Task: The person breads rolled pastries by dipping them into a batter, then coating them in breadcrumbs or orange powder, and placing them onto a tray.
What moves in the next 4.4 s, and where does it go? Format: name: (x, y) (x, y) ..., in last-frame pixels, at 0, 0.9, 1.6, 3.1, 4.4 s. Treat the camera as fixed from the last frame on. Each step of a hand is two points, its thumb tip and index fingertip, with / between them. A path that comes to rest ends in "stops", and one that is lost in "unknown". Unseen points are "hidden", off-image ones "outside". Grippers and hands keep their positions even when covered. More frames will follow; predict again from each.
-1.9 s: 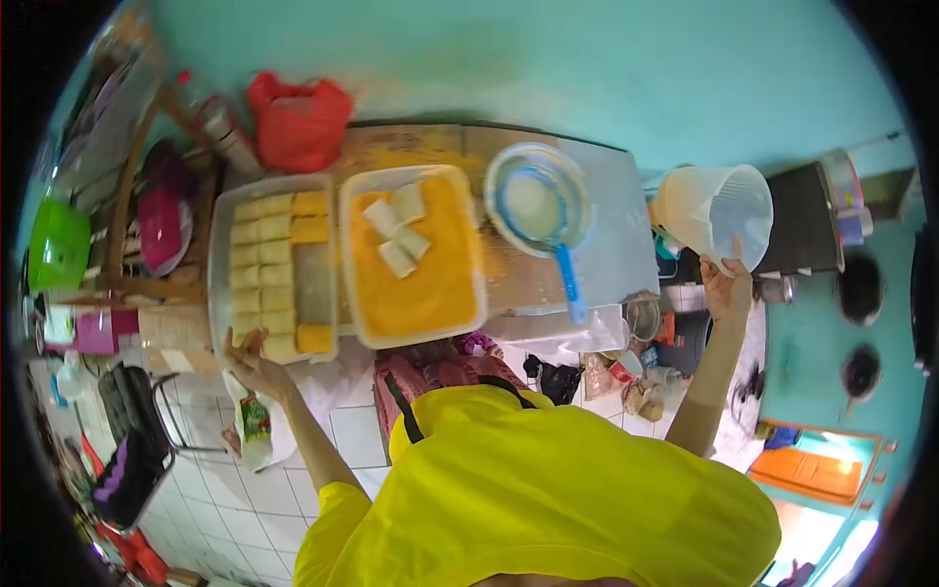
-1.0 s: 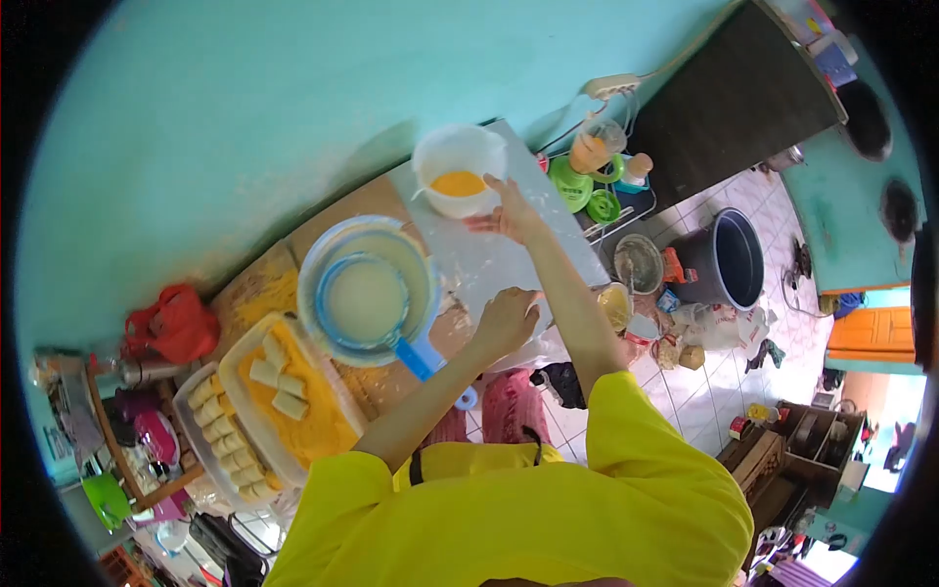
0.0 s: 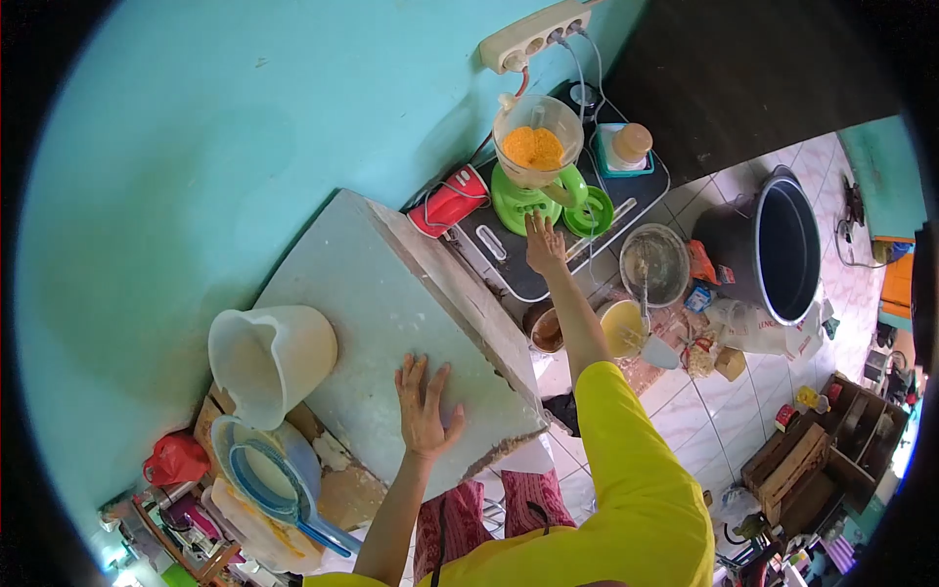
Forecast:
clear blender jar with green handle: (537, 144) (537, 144) (537, 144) (205, 566) (219, 546)
left hand: (461, 405)/(445, 367) (461, 402)/(443, 367) (461, 401)/(445, 365) (251, 533)/(256, 519) (238, 546)/(225, 541)
right hand: (534, 244)/(530, 215) (527, 235)/(519, 207) (524, 231)/(521, 204) outside outside

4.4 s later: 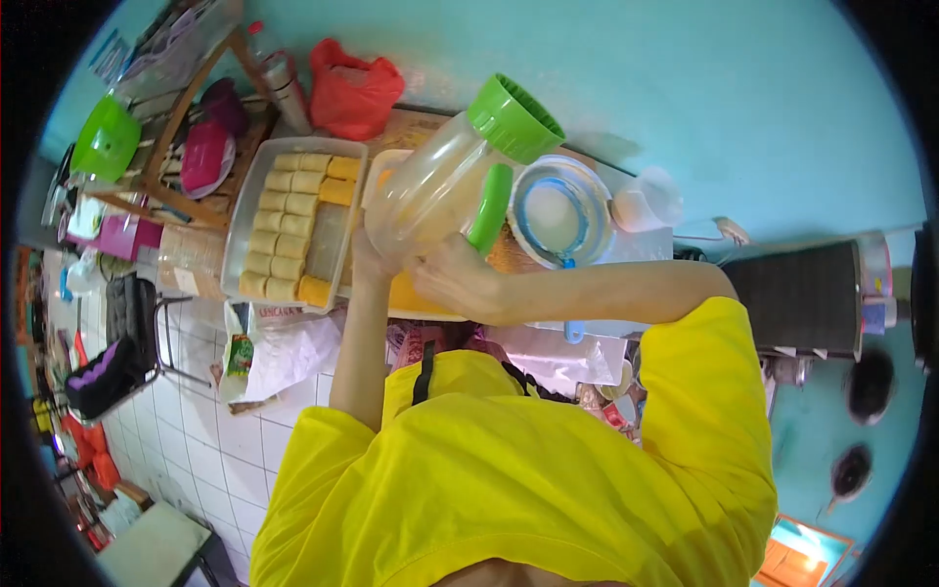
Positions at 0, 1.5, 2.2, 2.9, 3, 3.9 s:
clear blender jar with green handle: (455, 179) (667, 259) stops
rolled pastry: hidden hidden (413, 247) (413, 252) (414, 251) (325, 215)
left hand: (363, 209)/(396, 185) (433, 232)/(401, 234) (425, 263)/(416, 239) (415, 268)/(409, 236) (409, 272)/(412, 238) (325, 209)/(317, 214)
right hand: (438, 281)/(438, 279) (662, 294)/(676, 308) (541, 243)/(557, 234) (514, 244)/(520, 224) (507, 242)/(511, 223) (403, 171)/(407, 157)

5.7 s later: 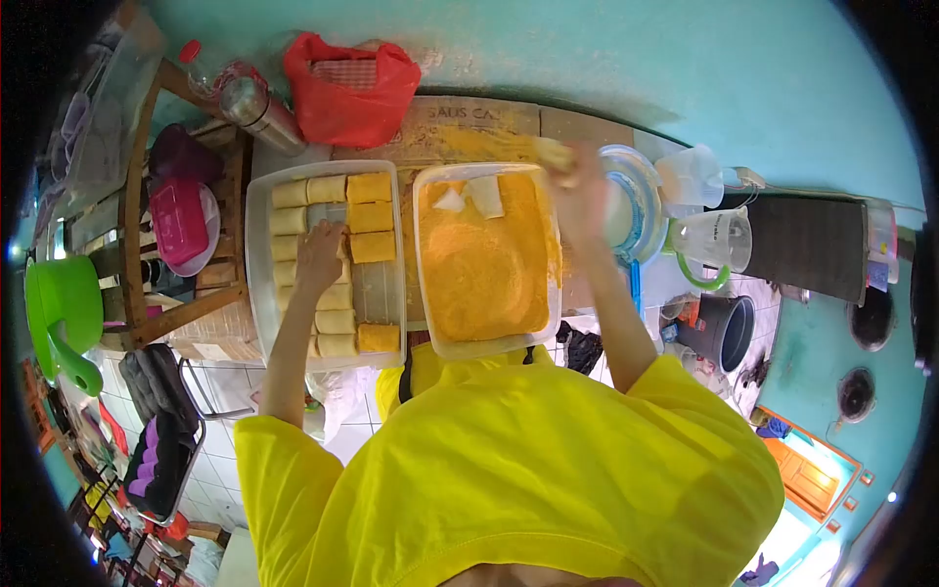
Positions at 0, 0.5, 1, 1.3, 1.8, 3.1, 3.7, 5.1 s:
rolled pastry: (555, 154) (591, 182) hidden hidden hidden hidden hidden hidden
rolled pastry: hidden (345, 224) (601, 183) (604, 198) hidden hidden hidden hidden
rolled pastry: (326, 189) (326, 189) (326, 189) (334, 178) (322, 196) (440, 213) hidden hidden
left hand: (333, 260)/(341, 229) (356, 237)/(348, 212) (331, 213)/(328, 205) (310, 180)/(316, 187) (328, 193)/(317, 199) (443, 230)/(433, 201) (620, 227)/(632, 208) (473, 213)/(451, 207)
right hand: (551, 165)/(564, 150) (575, 182)/(586, 169) (591, 190)/(603, 178) (608, 201)/(618, 192) (424, 195)/(431, 174) (637, 267)/(643, 267) (659, 272)/(667, 266) (546, 278)/(546, 262)

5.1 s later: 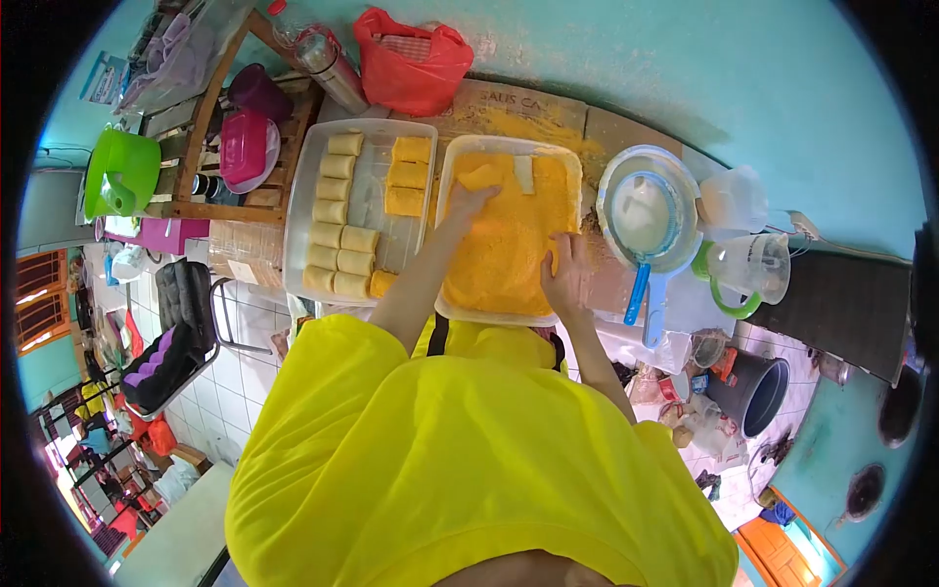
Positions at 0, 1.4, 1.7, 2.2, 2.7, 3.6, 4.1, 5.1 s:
rolled pastry: (478, 179) (483, 240) (489, 273) (390, 225) (408, 224) (398, 228) stops
rolled pastry: hidden hidden hidden hidden hidden hidden (505, 198) (489, 233)
left hand: (501, 184)/(485, 181) (491, 249)/(485, 225) (487, 284)/(499, 267) (386, 216)/(381, 200) (400, 213)/(388, 204) (512, 198)/(486, 183) (518, 208)/(491, 191) (502, 242)/(484, 215)

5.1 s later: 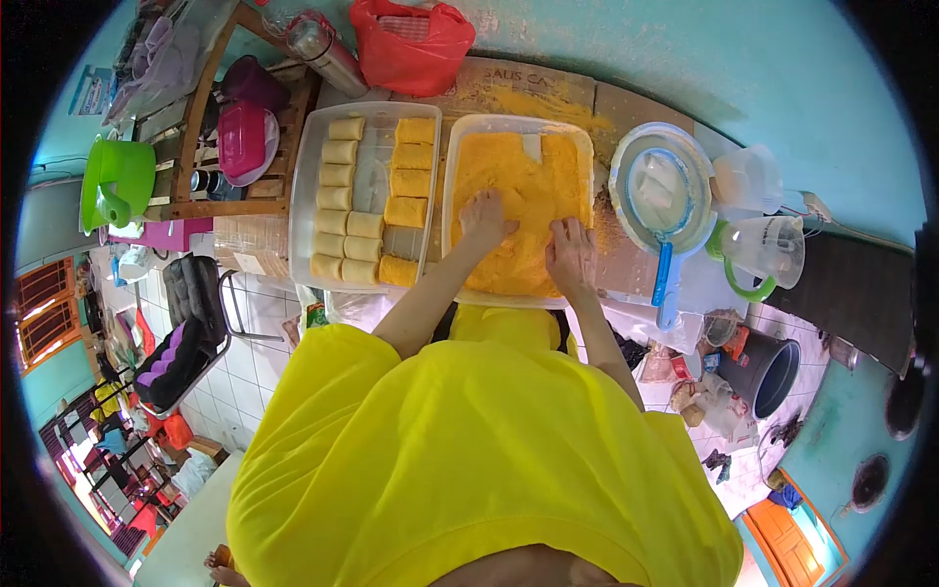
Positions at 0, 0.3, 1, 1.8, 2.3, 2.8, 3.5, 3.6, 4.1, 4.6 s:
rolled pastry: (499, 214) (500, 202) (502, 210) (475, 205) (373, 148) (403, 240) (401, 232) (403, 232) (403, 240) (403, 240)
rolled pastry: (365, 225) (365, 225) (365, 225) (365, 225) (365, 225) (365, 225) (365, 225) (365, 225) (356, 226) (363, 198)
left hand: (512, 223)/(492, 195) (506, 208)/(485, 194) (497, 232)/(508, 198) (477, 197)/(477, 188) (379, 142)/(381, 142) (390, 227)/(388, 229) (405, 238)/(394, 227) (406, 242)/(392, 230) (365, 254)/(355, 244) (360, 258)/(363, 237)
right hand: (554, 245)/(554, 226) (554, 246)/(554, 227) (552, 247)/(553, 228) (552, 246)/(553, 230) (550, 244)/(549, 231) (550, 243)/(548, 232) (392, 217)/(378, 210) (399, 217)/(384, 211) (362, 228)/(368, 210) (374, 209)/(379, 192)

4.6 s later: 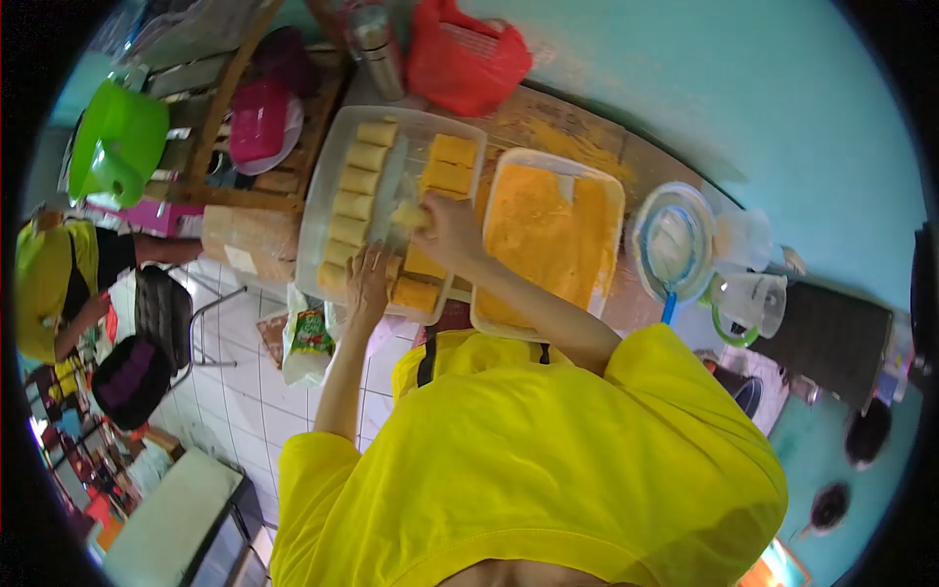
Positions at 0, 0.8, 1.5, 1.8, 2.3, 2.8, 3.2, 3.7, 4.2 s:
rolled pastry: (566, 188) (566, 188) (566, 188) (562, 195) (553, 206) (545, 217) (550, 244) stops
rolled pastry: (409, 217) (675, 254) hidden hidden hidden hidden hidden hidden hidden
rolled pastry: (388, 253) (420, 239) (664, 250) stops
left hand: (381, 275)/(388, 254) (425, 259)/(422, 226) (553, 252)/(532, 234) (572, 209)/(530, 182) (562, 201)/(542, 170) (554, 233)/(547, 208) (555, 262)/(558, 233) (560, 265)/(556, 223) (536, 217)/(558, 216)
right hand: (418, 231)/(425, 213) (624, 216)/(628, 207) (679, 253)/(691, 245) (616, 277)/(622, 264) (585, 282)/(588, 268) (585, 281)/(587, 268) (584, 283)/(585, 270) (583, 282)/(584, 269) (578, 260)/(575, 234)

